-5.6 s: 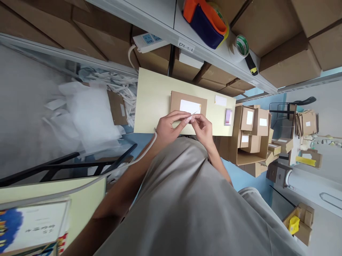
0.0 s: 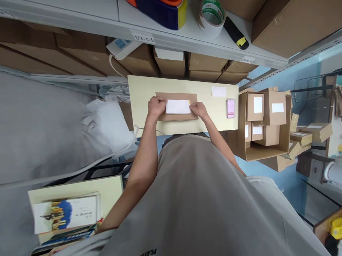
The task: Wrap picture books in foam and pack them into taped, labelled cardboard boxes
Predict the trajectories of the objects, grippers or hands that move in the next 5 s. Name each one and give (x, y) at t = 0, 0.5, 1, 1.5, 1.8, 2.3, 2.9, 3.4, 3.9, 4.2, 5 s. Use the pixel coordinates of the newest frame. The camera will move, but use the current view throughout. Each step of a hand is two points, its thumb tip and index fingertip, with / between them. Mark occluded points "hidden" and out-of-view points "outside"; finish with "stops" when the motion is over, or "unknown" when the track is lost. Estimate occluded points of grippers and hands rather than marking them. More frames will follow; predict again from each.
left hand: (165, 102)/(166, 102) (164, 102)/(165, 103) (165, 102)/(166, 103) (166, 102)/(166, 103) (166, 101)/(166, 103) (167, 101)/(167, 102) (166, 102)/(168, 103) (168, 101)/(169, 103) (168, 102)/(170, 103) (167, 102)/(169, 103) (166, 105)/(164, 95)
right hand: (190, 107)/(190, 110) (189, 105)/(189, 110) (190, 105)/(190, 109) (190, 105)/(190, 108) (190, 105)/(189, 109) (190, 106)/(189, 108) (191, 104)/(190, 104) (192, 109)/(187, 100) (172, 113)/(178, 102) (163, 118)/(169, 104) (167, 116)/(168, 103)

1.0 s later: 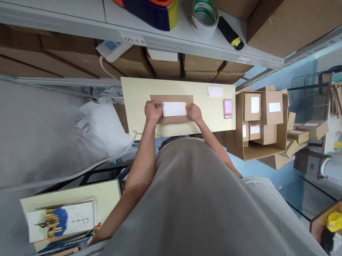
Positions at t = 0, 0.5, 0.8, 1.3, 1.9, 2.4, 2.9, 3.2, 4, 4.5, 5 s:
left hand: (161, 104)/(162, 105) (162, 104)/(162, 105) (162, 104)/(162, 105) (162, 104)/(162, 105) (162, 104)/(164, 105) (163, 103)/(165, 105) (163, 104)/(166, 105) (163, 104)/(165, 105) (161, 108)/(160, 97) (159, 106)/(160, 98) (153, 114)/(156, 113)
right hand: (186, 106)/(186, 110) (186, 107)/(186, 110) (186, 107)/(186, 110) (186, 108)/(186, 110) (188, 106)/(187, 105) (188, 111)/(183, 102) (168, 115)/(174, 104) (159, 120)/(165, 107) (163, 119)/(163, 105) (161, 119)/(159, 107) (190, 117)/(195, 108)

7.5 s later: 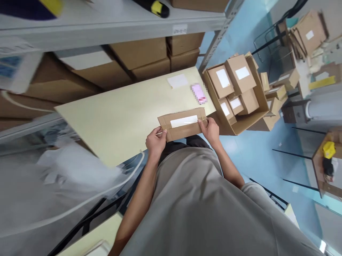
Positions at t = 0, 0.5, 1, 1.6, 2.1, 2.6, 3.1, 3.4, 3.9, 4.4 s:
small flat cardboard box: (183, 124) (245, 118) (243, 118) (241, 116) (235, 119) (239, 118) (236, 121) stops
left hand: (166, 131)/(164, 128) (240, 125)/(236, 120) (248, 123)/(244, 123) (246, 119)/(242, 119) (236, 123)/(233, 121) (230, 112)/(227, 111) (168, 199)/(162, 190) outside outside outside
right hand: (199, 120)/(204, 121) (261, 112)/(258, 115) (251, 112)/(251, 112) (248, 110)/(247, 111) (237, 120)/(240, 114) (236, 114)/(237, 110) (182, 163)/(177, 151) (160, 233)/(148, 226) outside outside

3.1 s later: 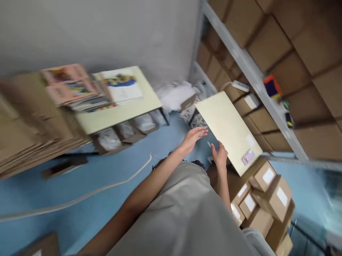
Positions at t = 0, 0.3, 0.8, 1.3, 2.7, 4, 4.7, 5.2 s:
pink picture book: (72, 91) (72, 91) (72, 91) (72, 91) (96, 79) (239, 111) (238, 113) (240, 112)
left hand: (205, 131)/(206, 129) (132, 117)/(139, 115) (100, 91)/(108, 96) (57, 90)/(49, 89) (85, 85)/(75, 78) (236, 113)/(235, 114) (234, 111)/(229, 113) (233, 112)/(230, 110)
right hand: (212, 144)/(216, 140) (167, 129)/(171, 122) (137, 99)/(141, 96) (100, 85)/(106, 87) (99, 80)/(111, 86) (237, 113)/(236, 113) (244, 115)/(241, 117) (244, 113)/(237, 116)

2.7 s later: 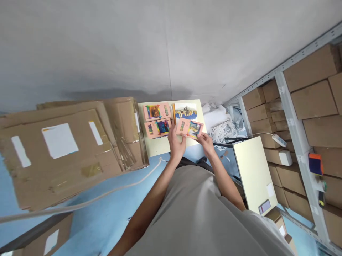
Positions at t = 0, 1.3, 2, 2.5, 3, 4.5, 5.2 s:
pink picture book: (190, 128) (286, 179) (284, 180) (288, 182) (283, 178) (289, 180) (289, 178)
left hand: (184, 134)/(177, 126) (283, 182)/(280, 179) (282, 180)/(273, 175) (280, 181)/(275, 173) (279, 177)/(270, 173) (284, 175)/(275, 171) (282, 183)/(280, 179)
right hand: (196, 134)/(197, 135) (286, 184)/(280, 179) (290, 187)/(282, 181) (292, 187)/(282, 182) (291, 187)/(283, 181) (294, 185)/(284, 180) (292, 183)/(283, 178)

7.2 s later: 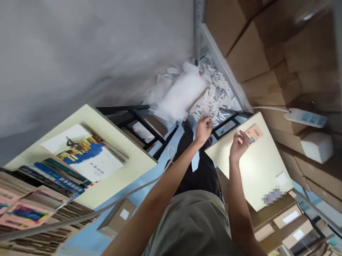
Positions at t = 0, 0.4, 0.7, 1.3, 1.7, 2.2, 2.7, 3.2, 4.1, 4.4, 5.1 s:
pink picture book: (252, 134) (252, 134) (252, 134) (252, 134) (252, 134) (252, 134) (252, 134) (252, 134) (252, 134) (252, 134) (259, 145)
white foam sheet: hidden (154, 87) (156, 86) (153, 78) (185, 106) (251, 167) (257, 173) (280, 194) (272, 181) (278, 185) (278, 185)
left hand: (210, 122)/(214, 118) (161, 99)/(161, 96) (160, 95)/(160, 93) (157, 95)/(160, 95) (178, 115)/(167, 110) (235, 158)/(231, 149) (242, 166)/(236, 160) (259, 177)/(253, 174) (240, 150)/(238, 150) (239, 142)/(237, 135) (255, 151)/(249, 147)
right hand: (237, 133)/(238, 131) (178, 111)/(178, 111) (166, 110)/(166, 111) (162, 92)/(166, 97) (195, 112)/(194, 115) (242, 165)/(241, 162) (246, 164)/(249, 161) (263, 182)/(260, 178) (262, 177)/(256, 177) (260, 175)/(261, 172) (252, 151)/(247, 148)

